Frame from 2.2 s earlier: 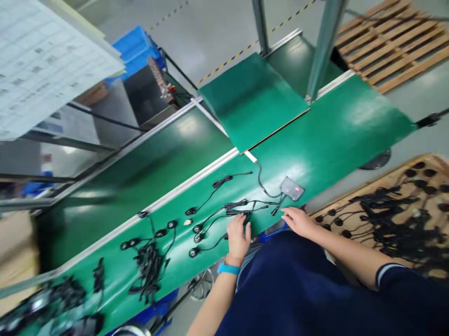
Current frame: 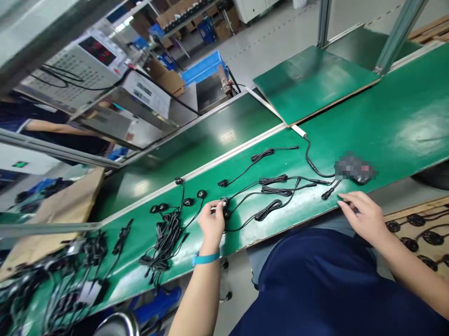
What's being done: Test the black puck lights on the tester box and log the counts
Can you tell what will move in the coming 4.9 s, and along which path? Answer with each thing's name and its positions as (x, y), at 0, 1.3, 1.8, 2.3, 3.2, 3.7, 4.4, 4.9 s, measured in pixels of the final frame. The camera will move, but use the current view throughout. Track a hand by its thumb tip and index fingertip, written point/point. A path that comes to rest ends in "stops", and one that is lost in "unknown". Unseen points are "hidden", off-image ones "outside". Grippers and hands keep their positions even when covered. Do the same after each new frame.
small white test piece: (223, 203) hidden (223, 199) (222, 200) (216, 174) (221, 182) hidden hidden
right hand: (343, 204)/(340, 196) (364, 195)/(367, 180) (357, 194)/(361, 179) (358, 193)/(361, 180) (361, 195)/(366, 182) (360, 199)/(363, 187) (326, 186)/(323, 181) (331, 181)/(330, 182)

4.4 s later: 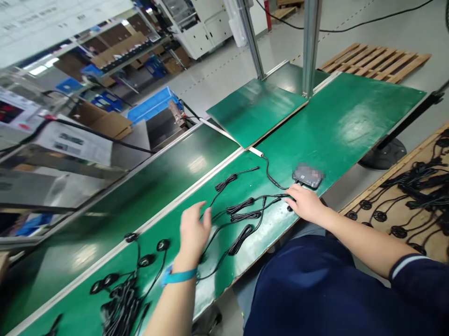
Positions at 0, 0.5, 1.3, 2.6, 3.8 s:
small white test piece: hidden hidden (221, 208) (197, 215) (193, 216)
black puck light with bundled cable: (225, 183) (225, 183) (246, 191) (244, 196) (244, 196)
left hand: (215, 210)/(212, 204) (284, 202)/(278, 203) (285, 192)/(286, 191) (206, 212)/(198, 213) (196, 212)/(195, 216)
right hand: (288, 198)/(285, 194) (290, 194)/(290, 194) (294, 191)/(289, 190) (317, 200)/(318, 185) (317, 196)/(315, 185)

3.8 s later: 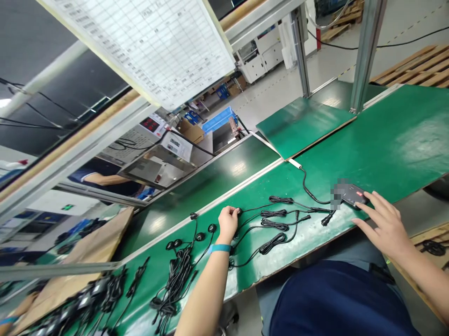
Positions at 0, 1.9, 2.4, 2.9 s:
small white test piece: (236, 211) (228, 214) hidden hidden
black puck light with bundled cable: (280, 200) (280, 200) (287, 211) (297, 230)
black puck light with bundled cable: (274, 214) (271, 215) (282, 227) (300, 246)
black puck light with bundled cable: (275, 224) (273, 224) (282, 233) (296, 247)
black puck light with bundled cable: (272, 244) (274, 244) (282, 246) (293, 249)
left hand: (238, 209)/(237, 212) (257, 261)/(251, 239) unknown
right hand: (357, 218)/(356, 206) (280, 255)/(271, 213) unknown

